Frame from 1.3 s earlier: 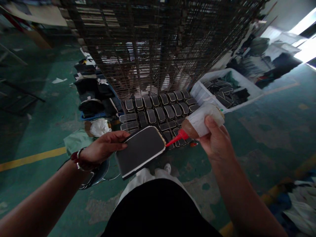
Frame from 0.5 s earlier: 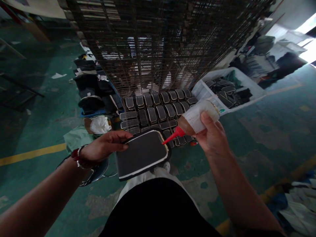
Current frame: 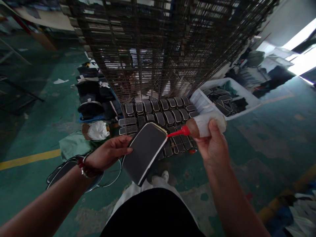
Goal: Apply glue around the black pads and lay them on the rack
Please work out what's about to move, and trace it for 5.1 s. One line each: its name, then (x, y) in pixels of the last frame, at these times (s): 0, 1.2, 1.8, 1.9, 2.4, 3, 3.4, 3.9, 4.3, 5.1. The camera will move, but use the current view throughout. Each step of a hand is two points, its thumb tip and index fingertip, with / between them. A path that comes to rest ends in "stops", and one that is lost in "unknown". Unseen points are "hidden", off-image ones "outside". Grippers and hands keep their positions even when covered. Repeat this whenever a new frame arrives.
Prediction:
glue bottle with red nozzle: (203, 126) (193, 136) (187, 147) (185, 149) (183, 149) (190, 140) (184, 145) (188, 135) (184, 142) (155, 158)
black pad with white edging: (145, 152) (141, 160) (137, 161) (136, 161) (134, 150) (141, 140) (141, 137) (140, 141) (136, 141) (147, 135)
left hand: (134, 150)/(136, 145) (137, 147)/(136, 142) (134, 146)/(133, 142) (133, 145)/(133, 141) (127, 140)/(132, 134) (127, 140)/(129, 134) (126, 139)/(129, 132) (126, 140)/(128, 134) (124, 141)/(125, 134) (147, 142)/(153, 139)
right hand: (214, 119)/(208, 118) (200, 131)/(197, 130) (192, 146)/(193, 132) (190, 150)/(191, 135) (189, 150)/(189, 135) (196, 141)/(197, 129) (188, 147)/(192, 133) (189, 137)/(197, 123) (186, 143)/(191, 130) (162, 152)/(159, 148)

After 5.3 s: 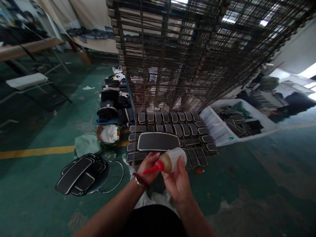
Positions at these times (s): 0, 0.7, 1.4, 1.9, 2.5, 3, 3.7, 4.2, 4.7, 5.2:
glue bottle with red nozzle: (171, 161) (178, 159) (213, 133) (212, 136) (208, 140) (201, 146) (192, 154) (191, 161) (188, 162) (187, 135)
black pad with white edging: (159, 142) (155, 151) (157, 158) (156, 155) (156, 155) (154, 156) (149, 159) (148, 156) (147, 150) (155, 156)
left hand: (160, 154)/(159, 150) (151, 151)/(158, 139) (146, 161)/(153, 154) (146, 158)/(152, 150) (148, 156)/(154, 148) (148, 154)/(153, 146) (146, 151)/(153, 145) (144, 148)/(150, 144) (142, 145)/(146, 141) (154, 152)/(157, 146)
right hand: (179, 156)/(175, 152) (179, 150)/(175, 148) (219, 129)/(217, 130) (219, 132)/(216, 131) (215, 136)/(213, 134) (207, 141)/(204, 139) (197, 153)/(199, 143) (195, 165)/(199, 149) (191, 165)/(196, 151) (190, 132)/(193, 129)

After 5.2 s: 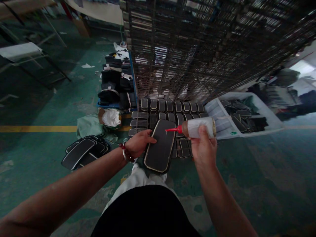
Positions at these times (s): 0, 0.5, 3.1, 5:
glue bottle with red nozzle: (197, 128) (205, 135) hidden (174, 150)
black pad with white edging: (160, 146) (171, 143) (154, 118) (153, 118)
left hand: (159, 143)/(162, 136) (167, 141)/(171, 133) (152, 114)/(151, 115) (83, 153)/(76, 147)
right hand: (203, 125)/(204, 122) (209, 134)/(209, 126) unknown

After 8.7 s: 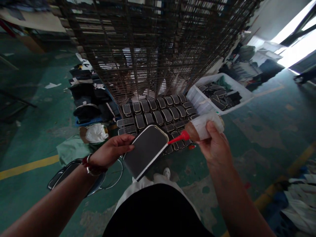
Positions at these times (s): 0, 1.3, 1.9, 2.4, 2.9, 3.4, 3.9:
glue bottle with red nozzle: (202, 128) (184, 134) (178, 142) (183, 138) (186, 134) (181, 140) (174, 142)
black pad with white edging: (146, 151) (140, 153) (137, 147) (137, 142) (142, 137) (141, 137) (136, 137)
left hand: (136, 147)/(138, 143) (136, 141)/(135, 138) (130, 137)/(129, 135) (125, 136)/(128, 131) (128, 140)/(129, 134) (126, 141)/(127, 135) (123, 141)/(122, 136)
right hand: (209, 121)/(205, 121) (189, 130)/(187, 127) (181, 140)/(183, 128) (186, 135)/(189, 123) (190, 133)/(192, 125) (186, 139)/(188, 128) (180, 138)/(180, 133)

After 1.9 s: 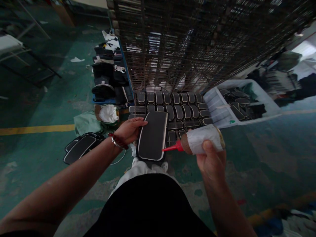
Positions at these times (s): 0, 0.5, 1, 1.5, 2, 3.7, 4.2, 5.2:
glue bottle with red nozzle: (200, 141) (206, 138) (209, 136) (201, 140) (193, 140) (188, 144) (188, 140) (222, 123)
black pad with white edging: (153, 136) (152, 131) (157, 127) (156, 127) (151, 126) hidden (158, 133) (154, 140)
left hand: (148, 124)/(148, 121) (142, 122)/(146, 118) (144, 127)/(146, 121) (142, 127)/(144, 121) (139, 126)/(138, 121) unknown
right hand: (205, 139)/(208, 128) (212, 136)/(216, 125) (216, 135)/(218, 127) (208, 140)/(212, 130) (201, 138)/(200, 132) (197, 138)/(188, 132) (196, 132)/(188, 127) (235, 118)/(229, 114)

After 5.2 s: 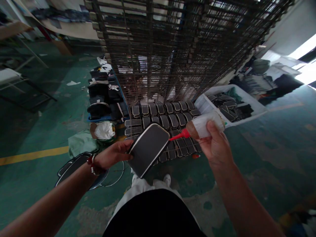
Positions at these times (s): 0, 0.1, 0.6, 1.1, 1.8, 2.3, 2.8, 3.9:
glue bottle with red nozzle: (203, 126) (204, 124) (202, 127) (199, 132) (191, 142) (186, 149) (180, 154) (187, 129)
black pad with white edging: (148, 149) (148, 150) (148, 151) (149, 153) (146, 155) (144, 152) (141, 146) (154, 151)
left hand: (131, 154)/(137, 138) (132, 154)/(138, 139) (136, 160)/(143, 151) (138, 161)/(145, 148) (138, 157)/(144, 146) (138, 150)/(144, 141) (136, 144)/(141, 137) (150, 157)/(151, 147)
right hand: (211, 121)/(208, 117) (211, 120)/(209, 117) (209, 122)/(207, 121) (204, 128)/(202, 126) (195, 139)/(195, 133) (188, 150)/(192, 138) (182, 159)/(189, 141) (190, 125)/(192, 122)

